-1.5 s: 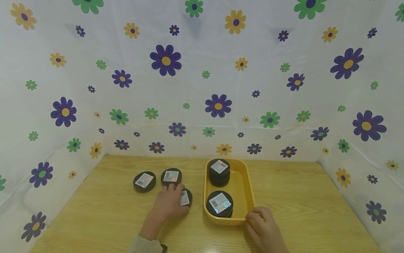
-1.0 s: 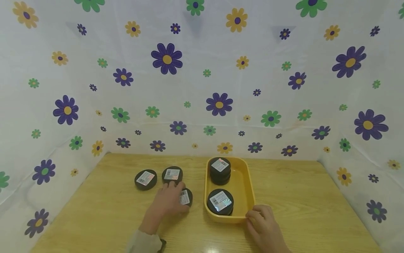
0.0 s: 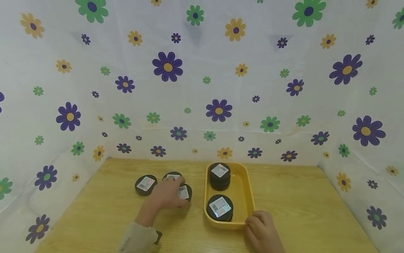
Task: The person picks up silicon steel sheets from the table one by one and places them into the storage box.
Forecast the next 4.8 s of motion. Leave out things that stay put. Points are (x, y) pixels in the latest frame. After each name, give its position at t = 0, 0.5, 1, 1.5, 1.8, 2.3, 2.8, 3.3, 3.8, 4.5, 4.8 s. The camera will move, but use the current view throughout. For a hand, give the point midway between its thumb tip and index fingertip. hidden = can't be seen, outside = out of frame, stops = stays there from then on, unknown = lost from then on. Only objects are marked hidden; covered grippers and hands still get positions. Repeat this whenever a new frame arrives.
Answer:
black round steel disc with label: (183, 193) (196, 178) (217, 174) (234, 178) (238, 183) (240, 190) (240, 194) (240, 196) (239, 196) (234, 195) (234, 195)
left hand: (181, 188) (194, 174) (213, 171) (229, 175) (233, 180) (234, 186) (234, 188) (232, 189) (233, 189) (210, 167) (189, 175)

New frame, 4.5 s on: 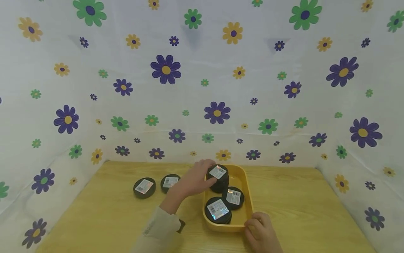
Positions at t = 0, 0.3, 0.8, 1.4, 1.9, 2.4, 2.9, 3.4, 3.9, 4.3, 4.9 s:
left hand: (208, 169) (188, 177) (161, 178) (156, 181) (155, 183) (154, 185) (154, 187) (153, 188) (151, 188) (151, 187) (144, 182)

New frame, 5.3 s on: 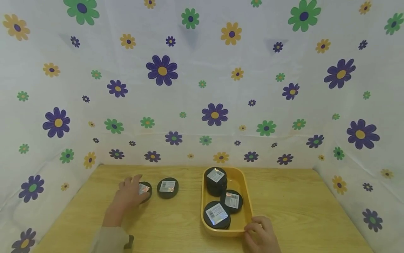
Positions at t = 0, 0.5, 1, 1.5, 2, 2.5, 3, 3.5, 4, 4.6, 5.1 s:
black round steel disc with label: (142, 190) (143, 190) (143, 190) (145, 193) (153, 187) (172, 181) (195, 186) (216, 189) (231, 193) (236, 197) (234, 198)
left hand: (142, 181) (142, 183) (142, 185) (144, 187) (151, 181) (171, 176) (193, 181) (212, 185) (226, 188) (229, 191) (229, 192)

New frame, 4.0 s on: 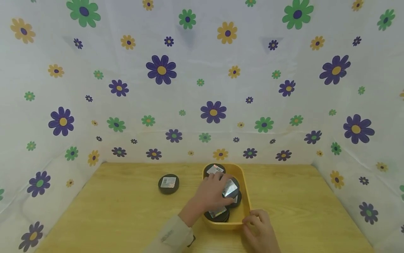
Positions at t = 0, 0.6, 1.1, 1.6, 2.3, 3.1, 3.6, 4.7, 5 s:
left hand: (224, 183) (228, 187) (227, 187) (227, 188) (228, 187) (204, 172) (186, 174) (169, 184) (169, 182)

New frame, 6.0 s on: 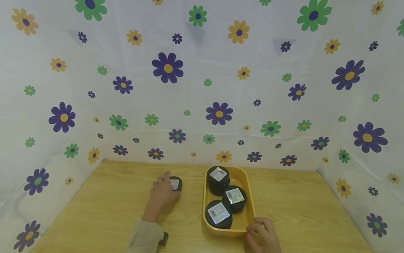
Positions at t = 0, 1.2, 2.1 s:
black round steel disc with label: (174, 185) (201, 180) (238, 194)
left hand: (169, 178) (197, 174) (231, 187)

